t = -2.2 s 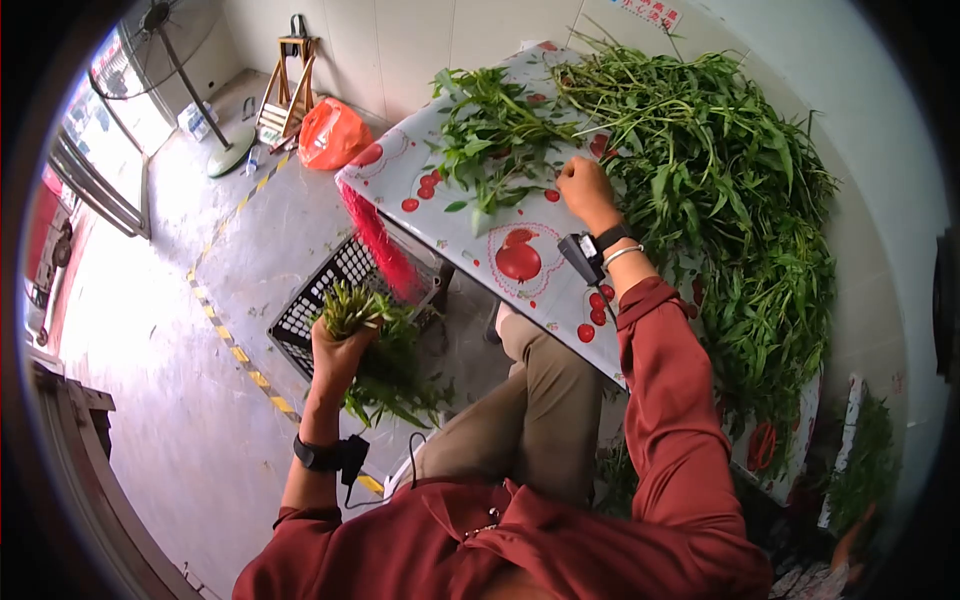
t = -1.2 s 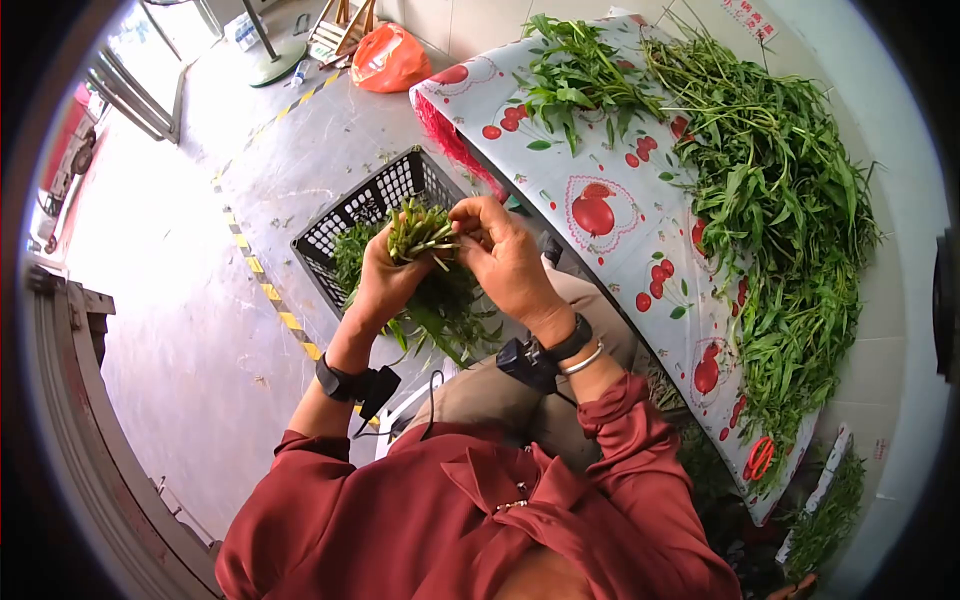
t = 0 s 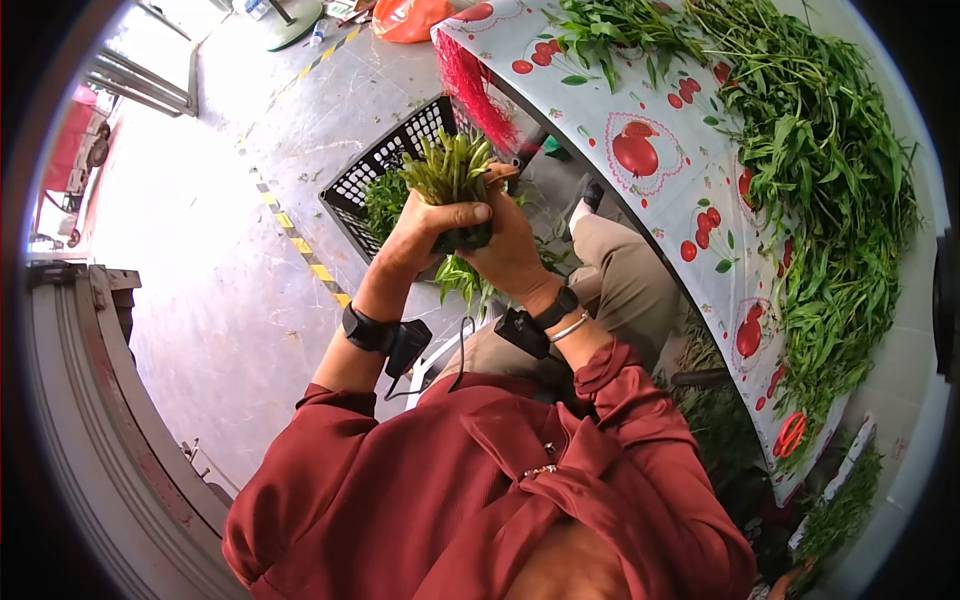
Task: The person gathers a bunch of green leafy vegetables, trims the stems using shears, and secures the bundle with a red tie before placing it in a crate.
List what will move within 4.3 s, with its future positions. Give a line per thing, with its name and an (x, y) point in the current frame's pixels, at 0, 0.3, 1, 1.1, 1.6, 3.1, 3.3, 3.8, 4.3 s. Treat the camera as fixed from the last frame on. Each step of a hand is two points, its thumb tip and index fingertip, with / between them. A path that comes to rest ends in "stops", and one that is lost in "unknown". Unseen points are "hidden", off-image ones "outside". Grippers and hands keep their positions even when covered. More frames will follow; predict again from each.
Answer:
bunch of leafy greens: (456, 202) (454, 202) (399, 207) (403, 207) (410, 205) (421, 209) (420, 209) (425, 212) (430, 192)
thin red tie: hidden hidden hidden hidden hidden hidden hidden (487, 134) (508, 152)
left hand: (488, 209)/(497, 187) (479, 194)/(483, 203) (380, 168)/(391, 177) (385, 169)/(395, 179) (397, 168)/(403, 178) (413, 175)/(417, 179) (412, 175)/(417, 181) (420, 176)/(423, 183) (430, 152)/(432, 160)
right hand: (457, 237)/(466, 188) (450, 246)/(458, 192) (491, 161)/(501, 122) (485, 157)/(500, 111) (473, 142)/(488, 96) (497, 156)/(501, 128) (493, 155)/(496, 127) (495, 153)/(492, 143) (512, 156)/(510, 157)

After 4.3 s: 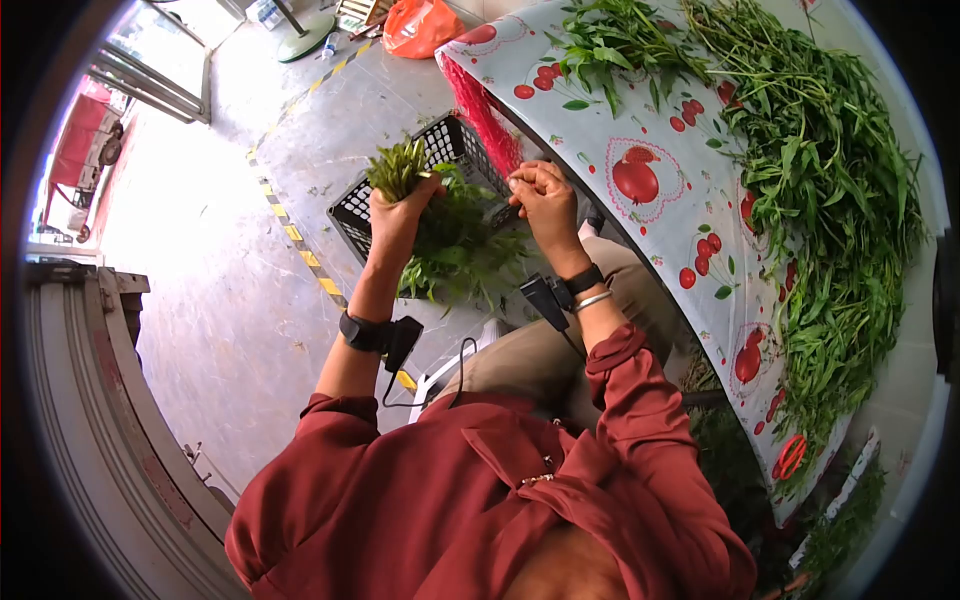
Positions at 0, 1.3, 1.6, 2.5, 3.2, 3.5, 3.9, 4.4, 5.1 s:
bunch of leafy greens: (432, 217) (473, 144) (478, 146) (478, 153) (467, 160) (462, 165) (467, 197) (542, 250) (518, 230)
thin red tie: (510, 177) (593, 255) (645, 289) (667, 377) (666, 317) (665, 287) (660, 243) (606, 228) (615, 221)
left hand: (433, 177)/(435, 185) (493, 87)/(492, 84) (494, 87)/(492, 84) (485, 88)/(476, 76) (483, 109)/(481, 93) (474, 109)/(480, 97) (482, 152)/(490, 147) (573, 248)/(597, 216) (543, 206)/(545, 200)
right hand: (514, 181)/(512, 182) (638, 317)/(632, 311) (737, 348)/(727, 341) (841, 434)/(841, 430) (801, 376)/(800, 366) (772, 337)/(769, 329) (722, 302)/(719, 295) (614, 236)/(612, 226) (666, 254)/(663, 245)

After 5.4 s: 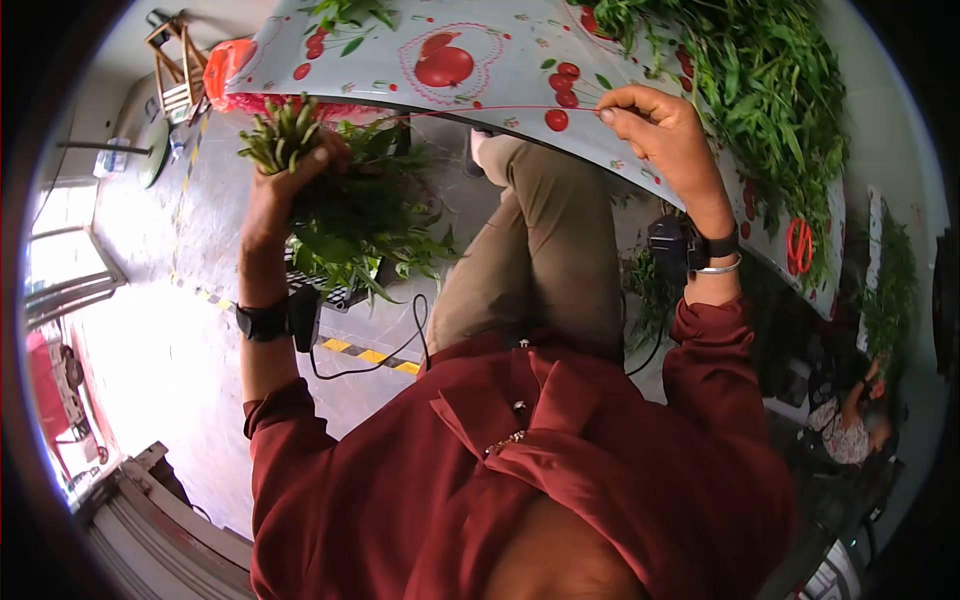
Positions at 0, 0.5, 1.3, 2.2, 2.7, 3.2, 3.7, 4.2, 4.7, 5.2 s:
bunch of leafy greens: (338, 187) (352, 185) (363, 189) (351, 189) (363, 189) (388, 194) (368, 205) (338, 224) (341, 225) (329, 220)
orange-handled shears: (799, 243) (799, 243) (799, 243) (809, 248) (826, 259) (613, 155) (445, 123) (404, 104) (370, 123) (411, 111)
thin red tie: (473, 108) (518, 129) (488, 231) (490, 199) hidden hidden hidden (354, 157) (346, 153) (339, 150)
left hand: (327, 150)/(331, 149) (329, 140)/(328, 146) (324, 135)/(323, 143) (344, 137)/(347, 141) (368, 141)/(372, 139) (402, 155)/(408, 146) (382, 174)/(387, 164) (348, 187)/(351, 151) (343, 187)/(341, 149) (308, 174)/(318, 164)
right hand: (609, 115)/(601, 114) (666, 164)/(657, 158) (773, 237)/(777, 221) (810, 250)/(804, 248) (834, 268)/(812, 247) (571, 222)/(572, 207) (424, 172)/(423, 148) (378, 151)/(368, 137) (350, 174)/(339, 150) (381, 126)/(366, 117)

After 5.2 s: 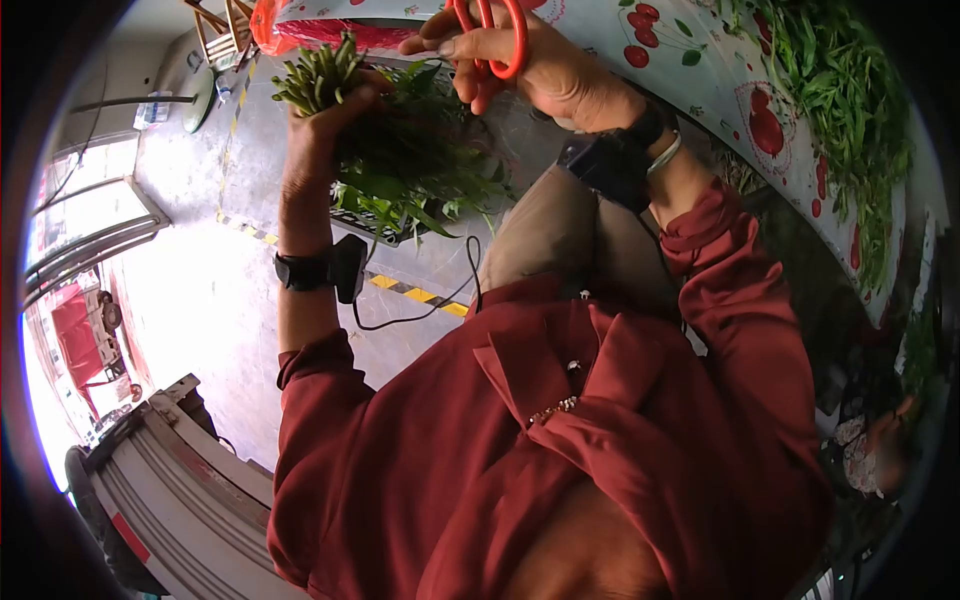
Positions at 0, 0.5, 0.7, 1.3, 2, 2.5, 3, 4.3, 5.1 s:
bunch of leafy greens: (387, 138) (368, 129) (364, 123) (358, 112) (366, 110) (371, 115) (366, 133) (383, 135) (370, 133)
orange-handled shears: (486, 21) (634, 10) (567, 29) (496, 126) (496, 103) (550, 49) (671, 16) stops
thin red tie: (402, 63) (489, 176) (521, 222) (359, 48) (403, 63) hidden hidden (421, 76) hidden
left hand: (366, 89)/(377, 82) (342, 85)/(351, 72) (354, 95)/(359, 82) (364, 101)/(369, 89) (390, 118)/(381, 94) (384, 117)/(384, 94) (367, 108)/(372, 90) (386, 114)/(397, 108) (371, 97)/(379, 85)
right hand: (451, 33)/(433, 29) outside (637, 30)/(524, 90) (541, 112)/(484, 198) (524, 92)/(480, 169) (550, 69)/(545, 70) (689, 31)/(696, 13) (452, 67)/(450, 69) (429, 161)/(435, 147)

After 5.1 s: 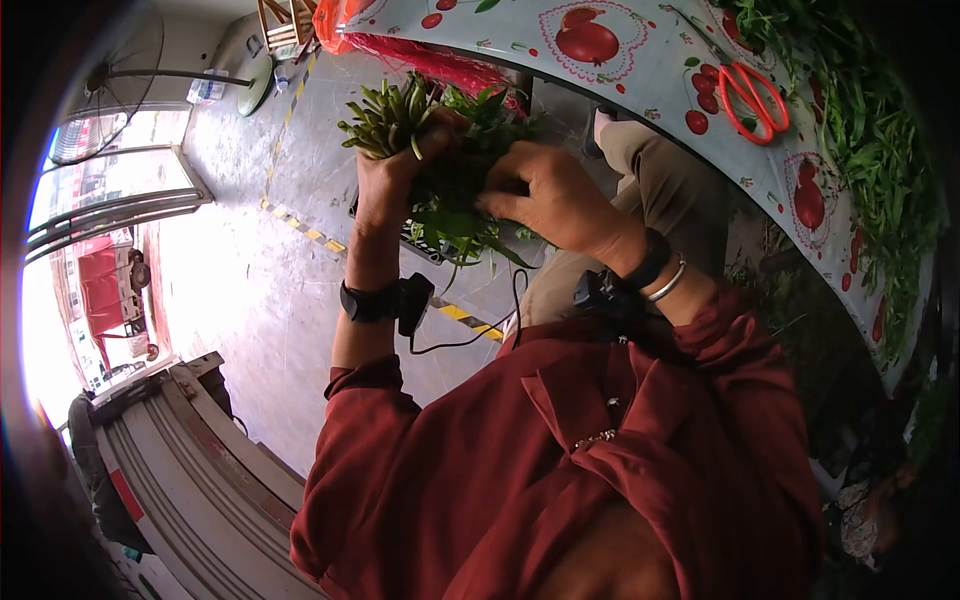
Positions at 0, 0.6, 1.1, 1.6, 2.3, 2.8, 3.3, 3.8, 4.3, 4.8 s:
bunch of leafy greens: (438, 168) (432, 171) (432, 165) (427, 171) (449, 169) (444, 166) (438, 164) (450, 157) stops
left hand: (442, 133)/(451, 121) (435, 134)/(441, 122) (407, 123)/(416, 113) (383, 131)/(386, 121) (398, 126)/(406, 118) (392, 126)/(397, 119) (393, 128)/(396, 123) (408, 118)/(413, 114) stops
right hand: (491, 203)/(497, 190) (495, 199)/(498, 195) (596, 152)/(589, 152) (804, 156)/(798, 151) (931, 238)/(930, 234) unknown

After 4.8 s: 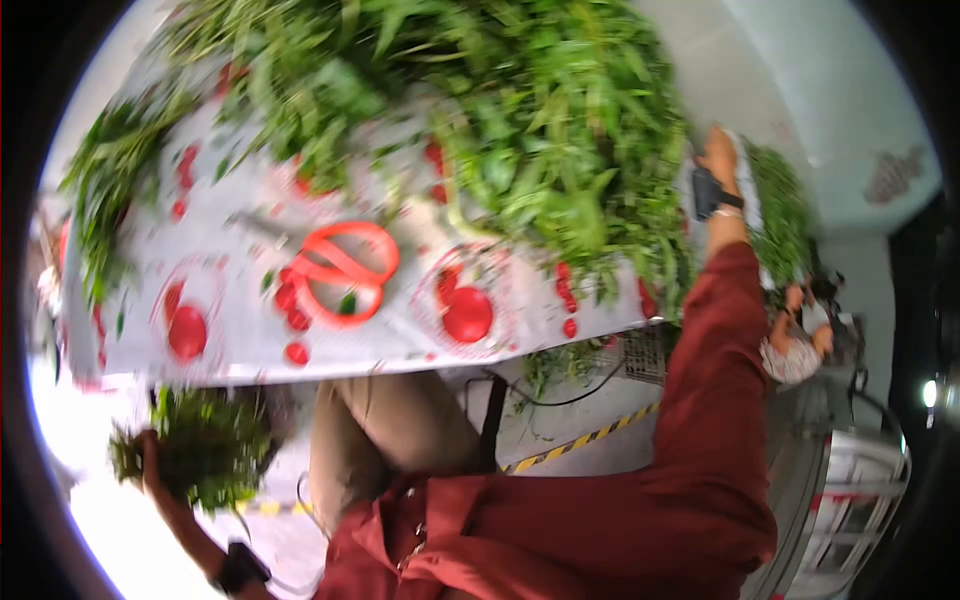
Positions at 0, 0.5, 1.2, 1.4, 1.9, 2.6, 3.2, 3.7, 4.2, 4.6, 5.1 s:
bunch of leafy greens: (192, 450) (175, 492) (192, 531) (194, 521) (204, 507) (187, 507) (199, 509) (205, 506) (204, 494) (210, 496) (220, 495)
thin red tie: hidden hidden hidden (207, 505) (202, 479) (209, 468) (214, 459) (232, 477) (236, 471) (239, 467) hidden
left hand: (145, 435)/(146, 426) (143, 474)/(142, 460) (163, 509)/(162, 496) (168, 500)/(166, 488) (192, 487)/(187, 474) (220, 472)/(212, 470) (236, 491)/(223, 484) (226, 474)/(215, 464) (246, 475)/(242, 468) (259, 488)/(249, 474) (259, 492)/(247, 477)
right hand: (699, 143)/(708, 126) (597, 157)/(569, 132) (221, 521)/(215, 500) (221, 508)/(220, 504) (212, 483)/(213, 483) (215, 532)/(211, 527) (210, 442)/(209, 438) (250, 490)/(244, 484) (224, 482)/(222, 474) (235, 461)/(232, 461) (242, 444)/(240, 447)

